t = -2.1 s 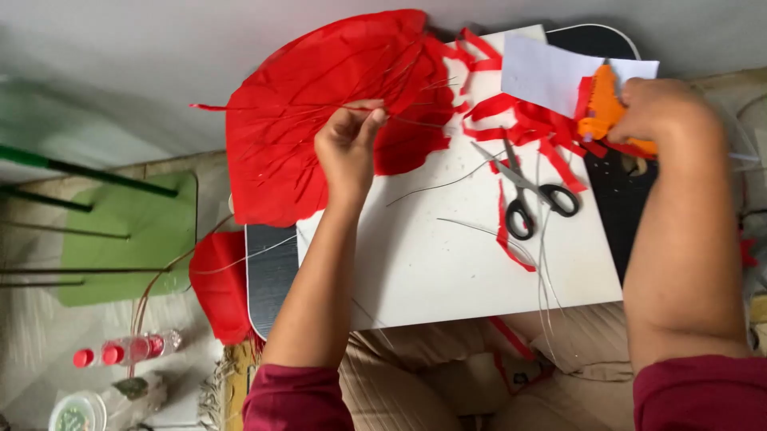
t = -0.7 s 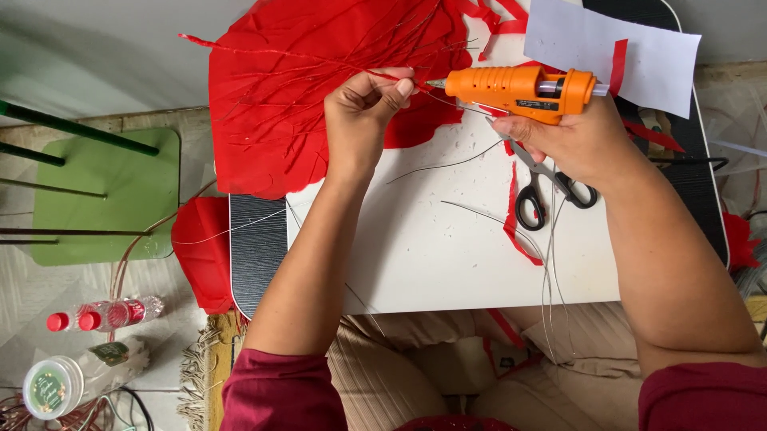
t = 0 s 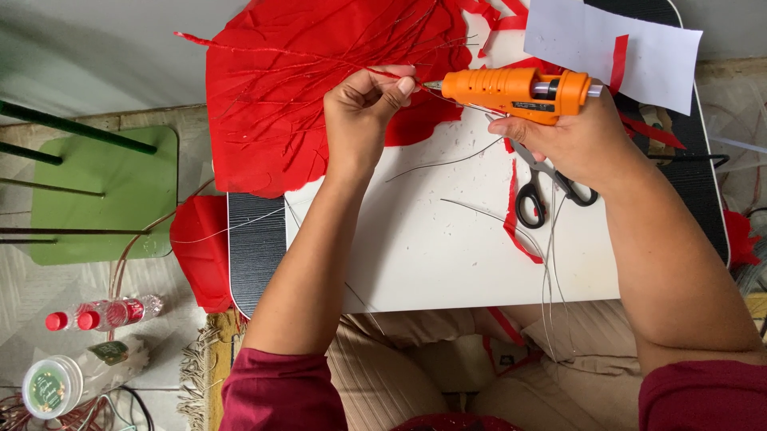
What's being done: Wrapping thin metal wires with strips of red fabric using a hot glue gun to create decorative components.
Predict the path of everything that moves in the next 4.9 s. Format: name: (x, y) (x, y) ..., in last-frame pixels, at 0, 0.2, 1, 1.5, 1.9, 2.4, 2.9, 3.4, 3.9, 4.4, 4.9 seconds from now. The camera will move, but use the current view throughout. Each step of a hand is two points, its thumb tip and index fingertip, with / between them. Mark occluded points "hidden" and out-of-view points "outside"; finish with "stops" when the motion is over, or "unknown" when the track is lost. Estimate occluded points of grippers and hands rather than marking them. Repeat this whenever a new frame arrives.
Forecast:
orange hot glue gun: (515, 92) (516, 92) (518, 92) (520, 93) (519, 96) (522, 100) (678, 7) (636, 79) (654, 95) stops
thin wire wrapped with red fabric strip: (336, 60) (337, 60) (338, 60) (338, 62) (339, 66) (341, 68) (349, 68) (363, 70) (408, 71) (407, 71) (424, 73)
left hand: (411, 81)/(406, 98) (409, 82)/(405, 99) (412, 83)/(407, 98) (408, 81)/(404, 100) (408, 82)/(403, 99) (406, 82)/(402, 97) (412, 87)/(407, 98) (417, 92)/(411, 102) (456, 123)/(452, 128) (460, 110)/(451, 107) (459, 111)/(446, 111)
right hand: (490, 127)/(501, 98) (492, 128)/(502, 98) (493, 129)/(505, 98) (497, 129)/(506, 96) (498, 134)/(506, 96) (502, 138)/(508, 106) (649, 52)/(697, 14) (628, 126)/(660, 84) (495, 130)/(477, 99) (470, 130)/(471, 131) (470, 136)/(471, 136)

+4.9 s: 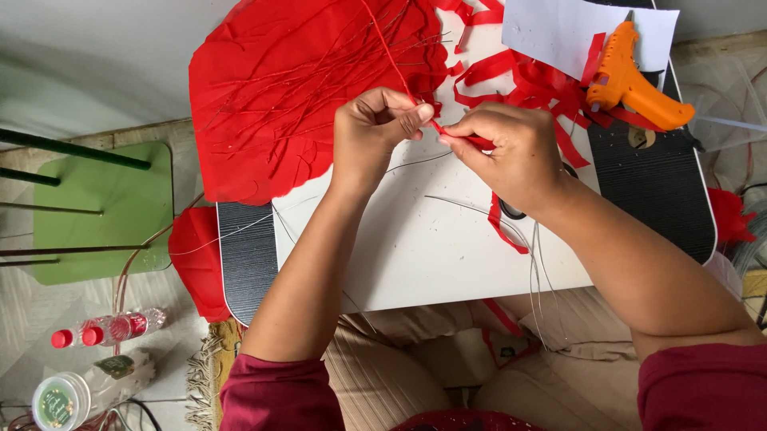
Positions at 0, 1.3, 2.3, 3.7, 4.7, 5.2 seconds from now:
thin wire wrapped with red fabric strip: (398, 73) (383, 82) (385, 77) (375, 86) (407, 61) (390, 78)
left hand: (436, 108)/(424, 109) (419, 99)/(413, 110) (415, 100)/(418, 80) (432, 104)/(418, 95) (421, 102)/(424, 61) (424, 92)/(418, 89)
right hand: (448, 132)/(449, 132) (444, 132)/(453, 139) (448, 138)/(461, 148) (458, 132)/(451, 139) (461, 120)/(453, 126) (448, 134)/(441, 142)

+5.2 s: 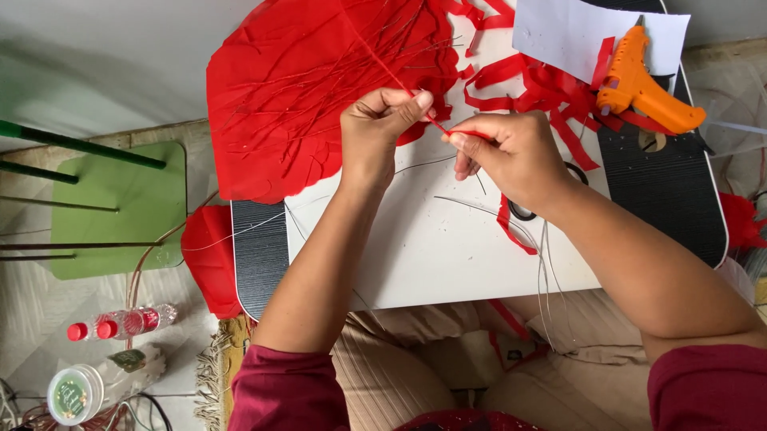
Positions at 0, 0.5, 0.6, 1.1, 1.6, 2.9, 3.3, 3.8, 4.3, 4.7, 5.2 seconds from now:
thin wire wrapped with red fabric strip: (398, 80) (427, 66) (416, 72) (395, 84) (414, 74) (391, 80) (392, 83) (379, 91) (388, 77) (402, 78) (385, 79)
left hand: (432, 94)/(426, 91) (440, 102)/(444, 62) (442, 105)/(442, 65) (441, 99)/(429, 102) (440, 111)/(447, 76) (417, 94)/(429, 91) (407, 91)/(415, 95) (406, 89)/(400, 108) (421, 98)/(432, 71) (421, 99)/(419, 97) (456, 120)/(450, 108)
right hand: (455, 135)/(447, 143) (472, 122)/(463, 132) (468, 130)/(460, 142) (459, 139)/(450, 150) (469, 130)/(468, 154) (468, 139)/(471, 167) (474, 141)/(486, 156) (462, 136)/(489, 156) (483, 123)/(488, 152) (466, 143)/(473, 173) (482, 121)/(496, 146)

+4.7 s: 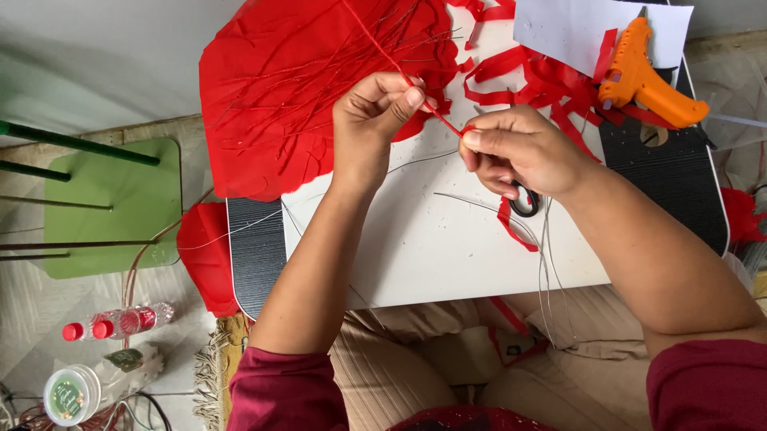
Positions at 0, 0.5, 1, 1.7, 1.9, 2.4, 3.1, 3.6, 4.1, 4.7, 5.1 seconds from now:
orange hot glue gun: (638, 75) (638, 75) (638, 75) (638, 75) (638, 75) (628, 63) outside (527, 99) (522, 97) (534, 93) (534, 95)
thin wire wrapped with red fabric strip: (400, 72) (382, 73) (375, 91) (378, 72) (368, 69) (328, 68) (332, 87) (331, 91) stops
left hand: (420, 94)/(418, 92) (455, 115)/(449, 103) (458, 115)/(453, 119) (460, 106)/(450, 117) (444, 101)/(436, 112) (408, 84)/(406, 89) (395, 78)/(402, 73) (395, 79)/(401, 70) (400, 82)/(407, 76) stops
right hand: (466, 139)/(474, 169) (482, 116)/(497, 141) (478, 121)/(493, 141) (475, 118)/(469, 146) (491, 102)/(478, 114) (633, 111)/(673, 57) outside (509, 126)/(524, 120) (499, 120)/(524, 119) (515, 113)/(537, 118) (529, 120)/(553, 121)

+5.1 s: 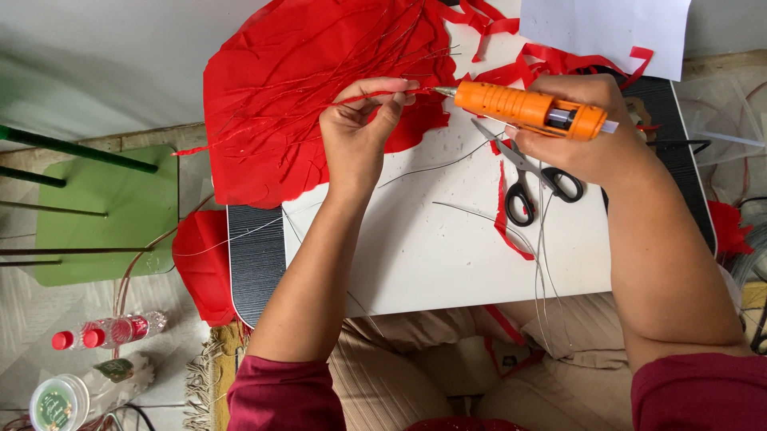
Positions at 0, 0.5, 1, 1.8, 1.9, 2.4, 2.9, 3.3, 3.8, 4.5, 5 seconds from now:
orange hot glue gun: (527, 108) (525, 111) (545, 96) (619, 77) stops
thin wire wrapped with red fabric strip: (339, 102) (338, 109) (341, 108) (356, 108) (358, 108) (369, 104) (379, 87) (380, 79) (373, 92) (368, 101) (375, 95)
left hand: (403, 94)/(407, 88) (407, 98)/(414, 91) (407, 96)/(412, 94) (438, 117)/(446, 113) (441, 119)/(449, 115) (446, 121)/(452, 113) (443, 113)/(437, 125) (442, 113)/(442, 94) (440, 108)/(429, 116) (439, 115)/(408, 136) (445, 114)/(412, 140)
right hand: (522, 132)/(545, 133) (526, 132)/(553, 135) (534, 119)/(559, 116) (504, 101)/(499, 98) (484, 128)/(477, 113) (477, 119)/(484, 126) (477, 118)/(476, 127) (474, 128)/(471, 135) (471, 137)/(467, 139) (462, 138)/(464, 145) (465, 145)/(467, 147)

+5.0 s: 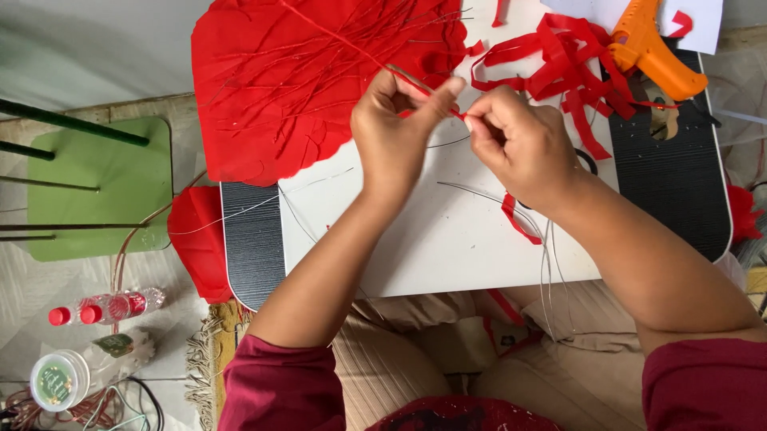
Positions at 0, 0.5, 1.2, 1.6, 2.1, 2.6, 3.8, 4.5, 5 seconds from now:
thin wire wrapped with red fabric strip: (379, 62) (364, 80) (393, 63) (384, 61) (375, 70) (373, 72) (363, 89) (367, 81) (354, 83)
left hand: (457, 84)/(420, 114) (414, 73)/(437, 99) (457, 94)/(451, 111) (459, 96)/(450, 118) (451, 95)/(445, 102) (461, 105)/(448, 103) (472, 107)/(462, 104) (467, 105)/(462, 114) (458, 98)/(460, 111)
right hand: (476, 120)/(479, 121) (464, 129)/(469, 125) (486, 113)/(486, 106) (478, 118)/(484, 114) (469, 114)/(473, 114) (469, 116)/(475, 119) (488, 102)/(499, 111) (472, 113)/(473, 115) (472, 110)/(477, 112)

